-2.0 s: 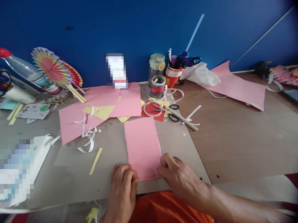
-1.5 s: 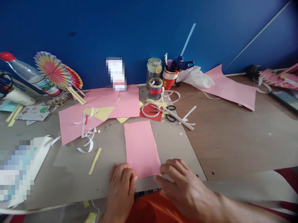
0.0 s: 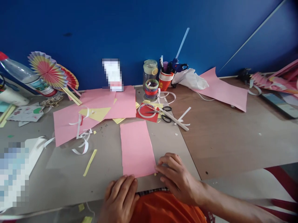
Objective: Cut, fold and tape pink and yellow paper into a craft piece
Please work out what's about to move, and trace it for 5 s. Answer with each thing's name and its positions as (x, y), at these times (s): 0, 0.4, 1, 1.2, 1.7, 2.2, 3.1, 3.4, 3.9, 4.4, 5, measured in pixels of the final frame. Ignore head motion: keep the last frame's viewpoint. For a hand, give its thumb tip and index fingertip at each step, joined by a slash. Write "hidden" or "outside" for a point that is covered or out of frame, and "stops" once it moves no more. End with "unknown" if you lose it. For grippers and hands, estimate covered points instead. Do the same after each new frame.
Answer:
short white tape strip: hidden hidden hidden hidden (151, 81) (147, 83) (154, 76) (160, 81) (158, 90) (136, 118) (136, 120)
left hand: (135, 192)/(138, 182) (136, 191)/(138, 182) (134, 143)/(142, 145) (136, 131)/(142, 134) (135, 133)/(139, 134) (139, 91)/(146, 78) (144, 90)/(148, 91) (151, 87)/(150, 80) (144, 88)/(145, 88) (131, 118)/(134, 120) (134, 121)/(132, 125)
right hand: (166, 175)/(155, 169) (173, 145)/(166, 139) (167, 112)/(162, 106) (162, 92)/(157, 89) (153, 81)/(149, 85) (149, 85)/(146, 88) (158, 71)/(157, 78) (167, 75)/(166, 81) (163, 87)/(161, 92) (139, 116)/(139, 120) (139, 119)/(139, 123)

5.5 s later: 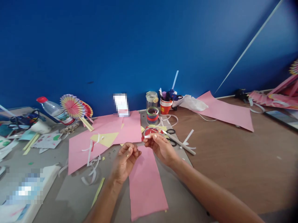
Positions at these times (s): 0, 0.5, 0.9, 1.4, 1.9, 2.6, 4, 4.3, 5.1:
short white tape strip: (147, 137) (147, 142) (144, 145) (140, 150) (140, 152) (142, 151) hidden hidden (129, 165)
left hand: (133, 147)/(134, 149) (137, 147)/(136, 150) (136, 148)/(134, 148) (137, 150)/(139, 152) (134, 154)/(139, 155) (139, 153)/(143, 151) (137, 153)/(140, 153) (137, 152)/(141, 150) (147, 116)/(150, 118)
right hand: (152, 135)/(147, 138) (149, 141)/(148, 144) (147, 144)/(147, 147) (142, 151)/(140, 150) (145, 148)/(141, 149) (140, 151)/(145, 156) (150, 112)/(152, 112) (150, 113)/(151, 112) (156, 96)/(155, 99)

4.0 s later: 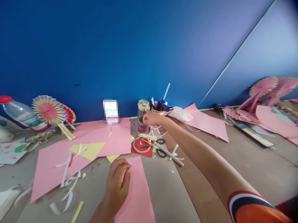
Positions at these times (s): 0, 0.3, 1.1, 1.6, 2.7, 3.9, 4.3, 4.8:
small clear tape piece: hidden hidden (149, 114) (148, 126) (140, 209) (141, 222) (146, 212) (148, 212)
left hand: (126, 169)/(130, 169) (126, 168)/(131, 166) (139, 126)/(142, 128) (145, 128)/(145, 127) (138, 218)/(138, 215) outside outside (149, 214)/(144, 216)
right hand: (142, 121)/(144, 122) (141, 122)/(142, 121) (149, 106)/(147, 108) (153, 123)/(152, 124) outside/(138, 210) outside outside/(146, 212) outside/(144, 209)

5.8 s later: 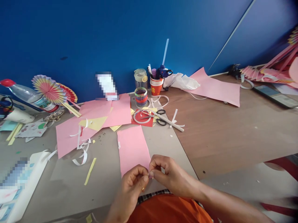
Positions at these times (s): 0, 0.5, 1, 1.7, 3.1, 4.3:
pink paper with red and yellow borders: (134, 151) (134, 151) (134, 151) (134, 151) (134, 151) (154, 172)
small clear tape piece: (149, 175) (156, 156) (149, 162) (146, 161) (145, 160) hidden
left hand: (147, 174)/(147, 183) (149, 174)/(152, 179) (147, 163)/(146, 165) (146, 163)/(145, 166) (145, 164)/(142, 166) (142, 153)/(141, 157)
right hand: (154, 173)/(154, 176) (159, 153)/(161, 157) (155, 160)/(151, 164) (150, 158)/(147, 162) (146, 158)/(145, 161) (154, 145)/(141, 115)

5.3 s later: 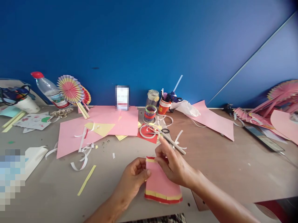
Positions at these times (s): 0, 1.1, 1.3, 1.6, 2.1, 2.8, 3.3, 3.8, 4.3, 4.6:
pink paper with red and yellow borders: (162, 181) (161, 184) (163, 186) (165, 188) (164, 189) (159, 187) (154, 185) (150, 183) stops
small clear tape piece: hidden (171, 155) (172, 156) (174, 157) (170, 158) (164, 154) (159, 152) (156, 147) hidden hidden
left hand: (155, 170)/(153, 167) (152, 157)/(169, 154) (159, 161)/(176, 157) (164, 163)/(174, 158) (160, 164)/(169, 163) (154, 157)/(165, 155) (149, 154)/(160, 155) (147, 150)/(154, 154) (146, 153)/(154, 158) (149, 154)/(156, 155)
right hand: (160, 157)/(159, 137) (173, 150)/(176, 153) (174, 153)/(176, 153) (176, 154)/(178, 155) (171, 159)/(175, 158) (170, 156)/(167, 157) (161, 151)/(165, 153) (154, 141)/(158, 147) (155, 149)/(157, 148) (156, 150)/(158, 149)

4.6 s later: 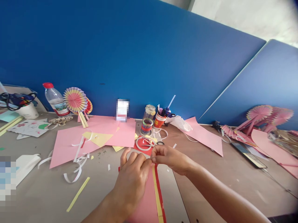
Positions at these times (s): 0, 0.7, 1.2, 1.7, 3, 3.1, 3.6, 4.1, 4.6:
pink paper with red and yellow borders: (146, 194) (146, 195) (144, 196) (143, 195) (164, 168) (166, 173) (151, 180) (150, 174) (150, 174)
left hand: (146, 164)/(152, 166) (144, 162)/(151, 168) (146, 161)/(151, 167) (149, 163)/(152, 168) (146, 150)/(144, 156) (148, 159)/(147, 162) (130, 186)/(131, 173) (132, 190)/(138, 185) (138, 171)/(139, 173)
right hand: (152, 161)/(154, 160) (154, 162)/(155, 161) (153, 159)/(150, 144) (151, 161)/(146, 146) (171, 142)/(166, 140) (166, 143)/(163, 140) (150, 159)/(151, 155) (146, 157)/(141, 156) (140, 164)/(135, 164)

